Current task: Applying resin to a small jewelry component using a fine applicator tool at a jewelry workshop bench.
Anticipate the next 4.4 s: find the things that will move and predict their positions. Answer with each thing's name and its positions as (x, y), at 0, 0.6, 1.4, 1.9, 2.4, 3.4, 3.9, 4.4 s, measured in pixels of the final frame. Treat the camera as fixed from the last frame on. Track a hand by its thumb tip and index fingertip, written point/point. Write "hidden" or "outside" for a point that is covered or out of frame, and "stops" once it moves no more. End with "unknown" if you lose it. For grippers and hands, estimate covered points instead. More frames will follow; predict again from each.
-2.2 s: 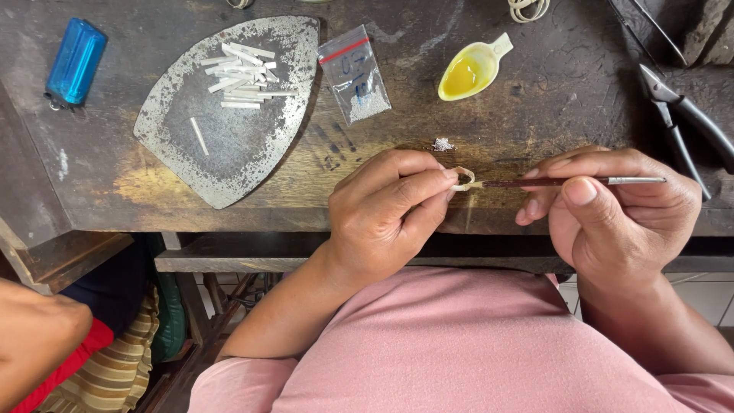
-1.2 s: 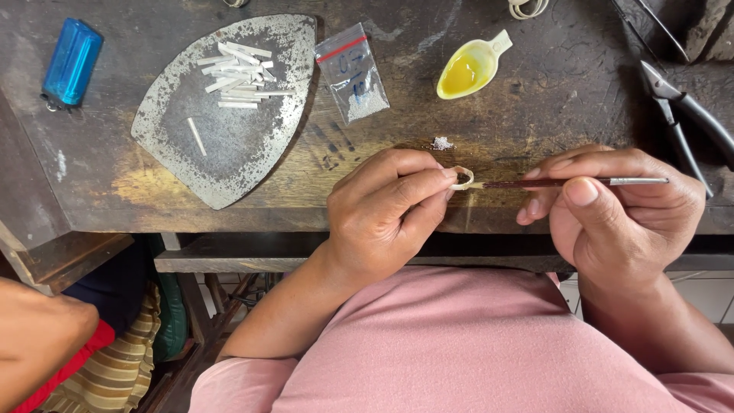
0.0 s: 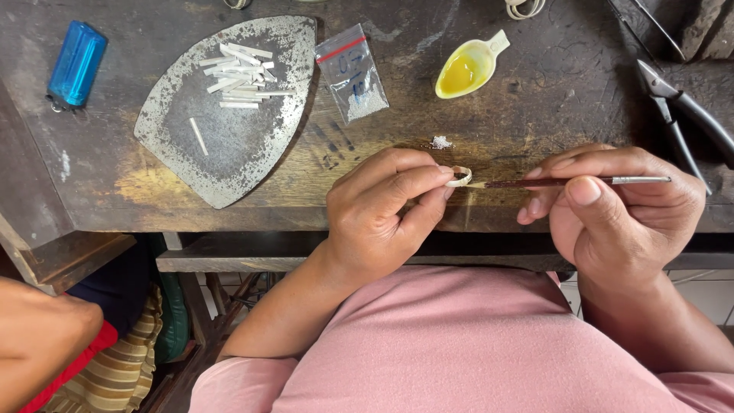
small pale silver ring: (460, 177) (458, 178) (450, 176) (450, 176) (452, 175) (455, 175) (454, 175) (446, 172)
fine brush with dark red handle: (568, 182) (563, 184) (555, 167) (555, 171) (559, 175) (563, 170) (561, 171) (566, 177)
left hand: (447, 177)/(448, 174) (445, 177)/(447, 175) (462, 190)/(448, 190) (461, 188)/(447, 189) (461, 188)/(448, 190) (453, 184)/(447, 184) stops
right hand: (578, 182)/(555, 167) (571, 184)/(548, 172) (570, 171)/(543, 155) (567, 174)/(543, 156) (571, 178)/(542, 162) (575, 171)/(548, 158) (574, 172)/(547, 159) (577, 181)/(551, 164)

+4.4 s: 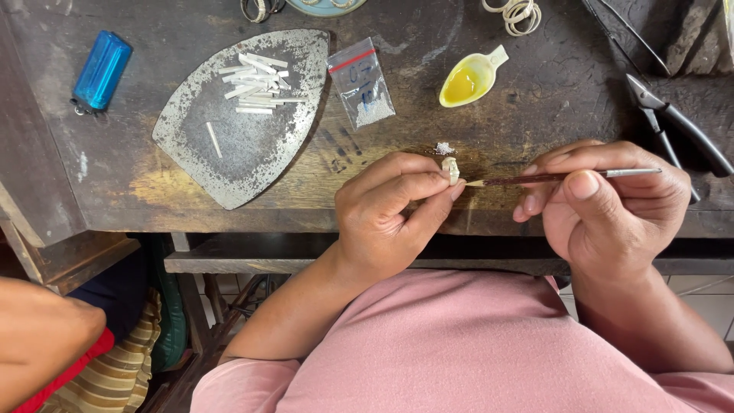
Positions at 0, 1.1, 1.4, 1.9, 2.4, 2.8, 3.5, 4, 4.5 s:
small pale silver ring: (451, 171) (453, 169) (461, 173) (459, 173) (450, 177) (441, 189) (433, 176) (429, 161) (432, 135)
fine brush with dark red handle: (563, 177) (560, 176) (561, 176) (564, 170) (569, 170) (566, 179) (721, 182) (606, 94) (580, 63)
left hand: (458, 182)/(448, 185) (458, 179)/(450, 180) (457, 183)/(452, 178) (455, 183)/(451, 178) (446, 190)/(441, 185) (438, 202)/(434, 189) (435, 192)/(424, 181) (427, 178)/(423, 169) (421, 138)/(422, 139)
right hand: (573, 179)/(549, 165) (572, 175)/(547, 164) (574, 176)/(547, 164) (581, 167)/(553, 161) (592, 174)/(565, 158) (586, 181)/(567, 171) outside/(686, 148) (615, 93)/(575, 74) (563, 54)/(558, 73)

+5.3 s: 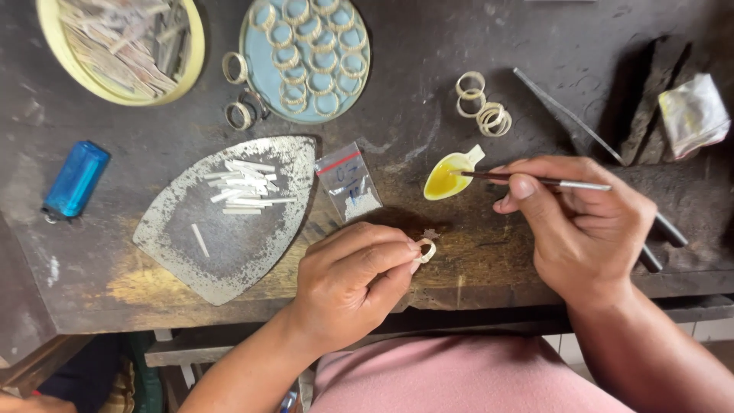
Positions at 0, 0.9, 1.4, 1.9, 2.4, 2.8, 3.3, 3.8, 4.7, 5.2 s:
small pale silver ring: (424, 250) (431, 293) (432, 301) (436, 301) (436, 303) (434, 303) (429, 286) (424, 275) (419, 272) (418, 272)
fine brush with dark red handle: (531, 180) (589, 217) (560, 286) (527, 288) (523, 286) (534, 283) (537, 193) (531, 189) (511, 299) (507, 297)
left hand: (414, 252)/(414, 254) (420, 294)/(426, 296) (417, 295)/(427, 303) (419, 291)/(430, 300) (420, 293)/(432, 303) (418, 294)/(431, 303) (424, 290)/(422, 297) (419, 275)/(417, 284) (412, 281)/(413, 278) (412, 279)/(415, 280)
right hand: (513, 175)/(519, 168) (592, 211)/(575, 213) (565, 290)/(546, 279) (523, 293)/(511, 277) (515, 291)/(507, 279) (529, 288)/(518, 277) (521, 188)/(518, 184) (517, 183)/(516, 178) (498, 296)/(496, 280) (494, 289)/(492, 277)

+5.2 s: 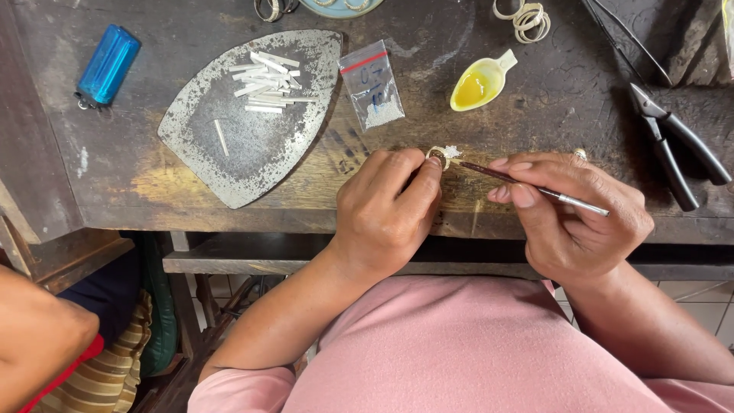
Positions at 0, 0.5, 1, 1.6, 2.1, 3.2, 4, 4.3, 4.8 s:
small pale silver ring: (437, 158) (437, 156) (428, 148) (427, 151) (428, 152) (445, 172) stops
fine brush with dark red handle: (529, 187) (603, 134) (537, 148) (531, 146) (532, 147) (546, 161) stops
left hand: (429, 164)/(432, 168) (432, 165)/(435, 169) (418, 155)/(420, 158) (419, 156)/(421, 159) (419, 156)/(418, 161) (442, 173)/(443, 180) stops
right hand: (515, 177)/(514, 168) (593, 127)/(582, 116) (528, 142)/(538, 140) (526, 141)/(531, 140) (528, 141)/(532, 139) (551, 163)/(544, 147) (551, 171)/(547, 148) (552, 172)/(547, 151) (553, 166)/(545, 152)

